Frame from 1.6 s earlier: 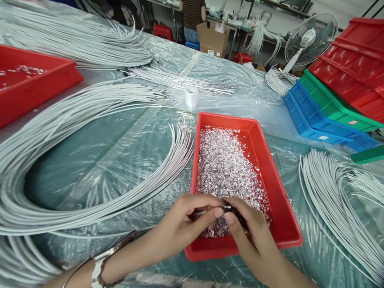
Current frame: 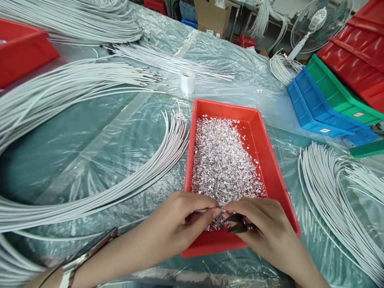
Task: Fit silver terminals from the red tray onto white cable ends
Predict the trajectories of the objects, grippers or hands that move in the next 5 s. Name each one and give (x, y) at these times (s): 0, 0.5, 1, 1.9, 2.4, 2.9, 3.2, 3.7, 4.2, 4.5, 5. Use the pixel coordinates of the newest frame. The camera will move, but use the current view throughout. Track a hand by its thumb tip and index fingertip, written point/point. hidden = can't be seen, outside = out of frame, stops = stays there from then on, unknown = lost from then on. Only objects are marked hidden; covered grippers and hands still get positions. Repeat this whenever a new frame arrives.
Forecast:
small black snips: (241, 223) (238, 230) (244, 221) (245, 218) (246, 218) (251, 214) (252, 213) (246, 216) (248, 220) (252, 220) (270, 202)
white cable: (69, 238) (71, 238) (74, 237) (83, 235) (89, 233) (91, 234) (75, 242) (73, 242) (66, 242) (63, 242) (59, 245)
left hand: (218, 210)/(216, 228) (217, 215)/(212, 235) (220, 218)/(213, 236) (218, 226)/(222, 234) (218, 224)/(222, 233) (220, 220)/(219, 234) (218, 206)/(215, 228) (218, 206)/(216, 233) (219, 210)/(219, 229) (218, 212)/(216, 224) (216, 203)/(218, 222)
right hand: (235, 217)/(225, 214) (235, 220)/(227, 220) (237, 226)/(232, 233) (224, 224)/(234, 232) (226, 224)/(235, 235) (228, 215)/(229, 225) (225, 220)/(225, 209) (223, 215)/(223, 216) (223, 219)/(225, 227) (220, 218)/(220, 228) (242, 197)/(237, 197)

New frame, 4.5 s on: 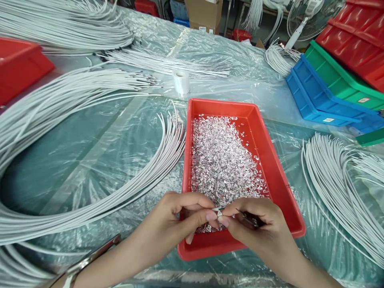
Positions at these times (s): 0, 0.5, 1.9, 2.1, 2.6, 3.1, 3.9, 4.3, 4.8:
small black snips: (251, 219) (269, 200) (256, 190) (260, 193) (258, 192) (253, 198) (228, 208) (227, 209) (230, 212)
white cable: hidden hidden hidden hidden hidden (84, 247) (94, 241) (96, 238) (101, 235)
left hand: (216, 213)/(215, 225) (213, 204)/(217, 223) outside (180, 197)/(179, 194) (181, 169)/(178, 164) (189, 187)/(196, 189) (210, 209)/(210, 221) (209, 210)/(206, 227) (209, 212)/(213, 222)
right hand: (218, 219)/(218, 229) (240, 196)/(235, 196) (237, 187)/(246, 193) (240, 187)/(262, 201) (240, 187)/(255, 200) (235, 192)/(244, 207) (221, 216)/(212, 205) (216, 215)/(207, 205) (220, 216)/(205, 193)

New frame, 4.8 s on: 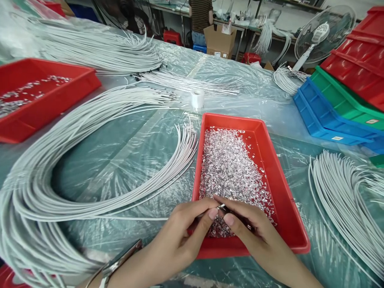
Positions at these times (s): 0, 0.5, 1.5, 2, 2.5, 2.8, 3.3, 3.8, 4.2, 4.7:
small black snips: (235, 215) (233, 215) (260, 223) (253, 237) (249, 227) (246, 228) (246, 226) (246, 225) (246, 220) (245, 215)
white cable: (132, 218) (135, 215) (138, 215) (138, 215) (140, 215) (144, 215) (146, 214) (147, 213) (150, 211) (151, 209)
left hand: (216, 213)/(219, 223) (217, 214)/(221, 226) (214, 220)/(217, 223) (214, 228)/(224, 234) (212, 223)/(227, 226) (217, 230)/(227, 231) (219, 234)/(227, 235) (217, 236)/(228, 235) (217, 238)/(232, 230) (208, 241)/(226, 230)
right hand: (226, 218)/(214, 196) (223, 220)/(215, 196) (230, 223)/(228, 204) (231, 230)/(225, 228) (234, 227)/(232, 235) (235, 232)/(237, 240) (231, 229)/(240, 242) (230, 226)/(237, 243) (229, 229)/(236, 239) (226, 236)/(234, 233)

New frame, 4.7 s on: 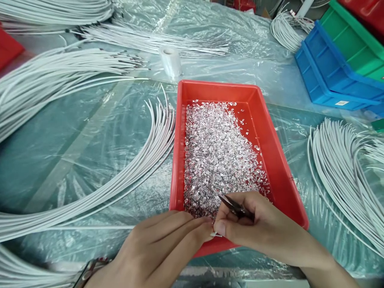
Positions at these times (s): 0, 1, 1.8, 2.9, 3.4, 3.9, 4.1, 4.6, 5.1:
small black snips: (237, 208) (238, 211) (254, 214) (242, 225) (242, 217) (243, 213) (244, 211) (220, 206) (205, 209)
white cable: (93, 227) (90, 228) (61, 246) (78, 245) (82, 241) (82, 242) (77, 246) (62, 251) (64, 250)
left hand: (188, 249)/(213, 228) (186, 258)/(213, 233) (192, 231)/(201, 226) (202, 214)/(203, 227) (198, 214)/(202, 225) (200, 208)/(198, 229) (196, 205)/(189, 233) (191, 200)/(185, 232) (189, 202)/(182, 234)
right hand: (213, 238)/(223, 231) (209, 223)/(220, 235) (219, 216)/(215, 221) (213, 212)/(211, 226) (213, 212)/(217, 231) (215, 207)/(219, 225) (214, 215)/(216, 201) (209, 213)/(195, 202) (201, 217)/(190, 210)

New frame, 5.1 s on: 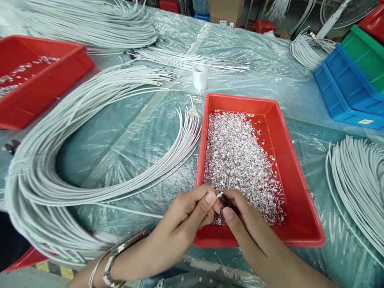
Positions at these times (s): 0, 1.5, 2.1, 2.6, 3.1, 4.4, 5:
small black snips: (227, 203) (227, 205) (259, 208) (256, 232) (256, 237) (264, 203) (270, 188)
left hand: (215, 194)/(208, 220) (221, 202)/(213, 228) (217, 195)/(209, 227) (224, 209)/(215, 239) (225, 211)/(220, 240) (223, 238)/(231, 237) unknown
right hand: (225, 208)/(213, 202) (225, 208)/(211, 206) (236, 204)/(233, 189) (237, 218)/(225, 210) (238, 221)/(231, 225) (239, 199)/(242, 216) (249, 186)/(250, 188)

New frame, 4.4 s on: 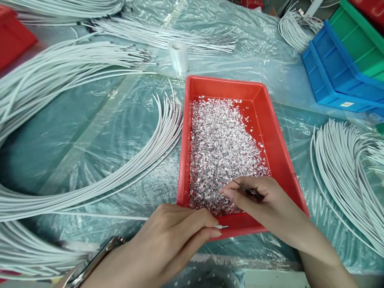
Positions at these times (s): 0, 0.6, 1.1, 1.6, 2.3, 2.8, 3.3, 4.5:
small black snips: (251, 192) (256, 176) (256, 170) (250, 171) (213, 186) (201, 190) (199, 192) (227, 209)
white cable: hidden hidden hidden hidden (48, 215) (56, 210) (62, 207) (78, 205)
right hand: (225, 191)/(228, 207) (235, 175)/(237, 177) (239, 170)/(232, 154) (237, 173)/(230, 154) (211, 195)/(206, 173) (200, 201)/(192, 175) (199, 204)/(187, 176) (206, 203)/(198, 203)

